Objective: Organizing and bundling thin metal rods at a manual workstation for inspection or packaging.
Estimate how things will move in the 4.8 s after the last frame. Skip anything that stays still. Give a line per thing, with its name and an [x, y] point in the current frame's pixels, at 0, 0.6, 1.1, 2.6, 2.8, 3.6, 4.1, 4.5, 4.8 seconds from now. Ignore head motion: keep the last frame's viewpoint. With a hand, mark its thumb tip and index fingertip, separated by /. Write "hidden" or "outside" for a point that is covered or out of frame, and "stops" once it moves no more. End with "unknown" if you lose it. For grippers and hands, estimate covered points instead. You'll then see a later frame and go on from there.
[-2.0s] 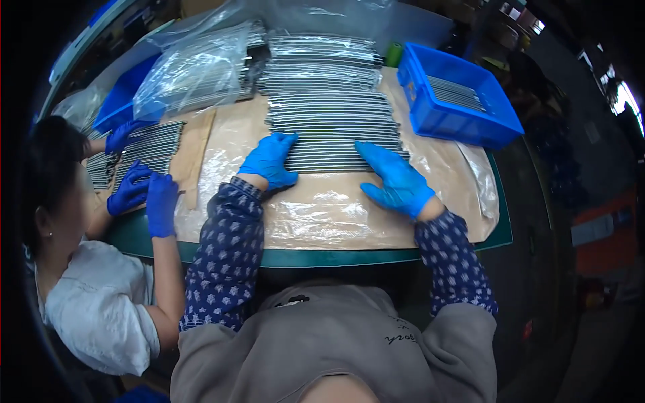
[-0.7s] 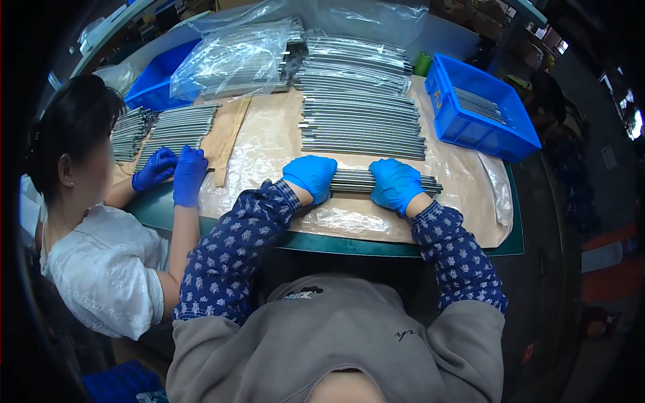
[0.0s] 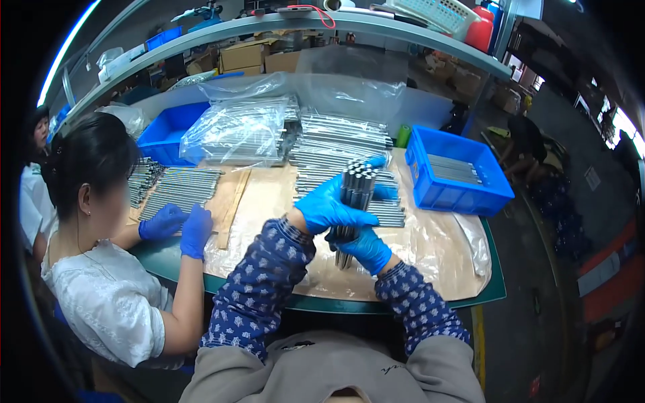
bundle of thin metal rods: [352, 210] [357, 210] [370, 206] [283, 213] [289, 219] [293, 221] [301, 229] [309, 239] [335, 245]
left hand: [376, 223]/[382, 162] [377, 230]/[377, 208] [383, 237]/[379, 212] [292, 211]/[275, 172] [297, 220]/[281, 169] [304, 240]/[278, 180] [303, 224]/[284, 181] [306, 222]/[298, 217] [300, 241]/[297, 228]
right hand: [331, 242]/[329, 225] [348, 214]/[366, 141] [343, 198]/[350, 188] [293, 241]/[303, 207] [300, 253]/[311, 207] [304, 246]/[315, 191] [314, 276]/[325, 218] [339, 268]/[315, 270] [402, 225]/[397, 215]

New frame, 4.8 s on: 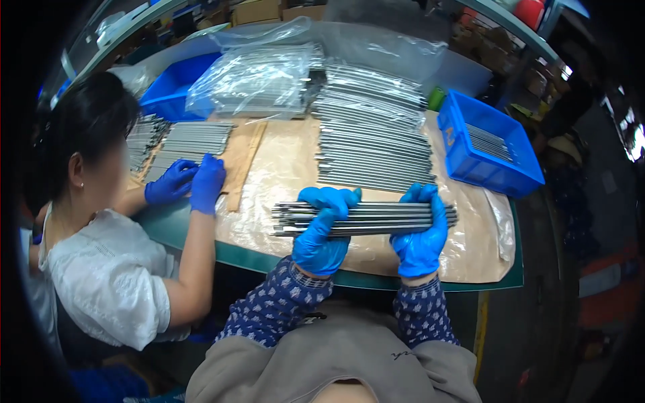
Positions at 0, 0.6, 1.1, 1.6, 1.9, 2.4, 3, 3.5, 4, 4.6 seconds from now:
bundle of thin metal rods: [365, 218] [427, 188] [415, 186] [415, 192] [421, 201] [410, 184] [370, 207] [371, 205] stops
left hand: [327, 213]/[324, 197] [384, 209]/[381, 179] [413, 227]/[420, 191] [417, 239]/[430, 173] [422, 241]/[438, 193] [425, 214]/[429, 187] [385, 183]/[389, 184] [377, 185]/[378, 181] stops
right hand: [437, 200]/[432, 189] [410, 183]/[405, 164] [398, 187]/[395, 160] [390, 200]/[383, 164] [394, 202]/[394, 168] [396, 176]/[386, 143] [381, 170]/[383, 179] [381, 172]/[377, 177] [389, 174]/[381, 173] [386, 180]/[378, 174]

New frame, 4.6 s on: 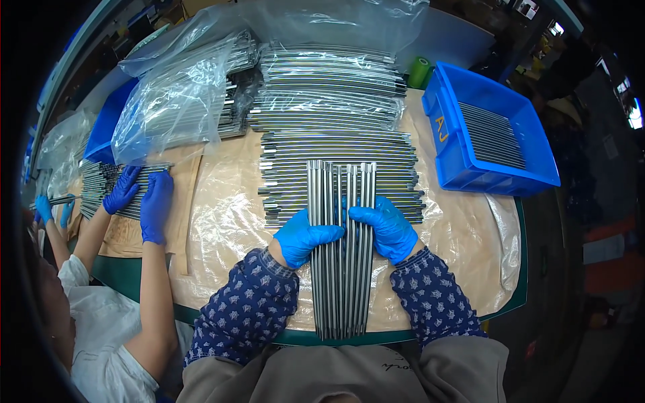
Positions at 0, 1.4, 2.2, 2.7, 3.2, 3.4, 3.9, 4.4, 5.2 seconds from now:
right hand: [353, 211]/[344, 201] [345, 215]/[341, 204] [348, 213]/[344, 202] [364, 195]/[352, 199] [355, 202]/[349, 199] [355, 203]/[350, 198] [356, 206]/[348, 196] stops

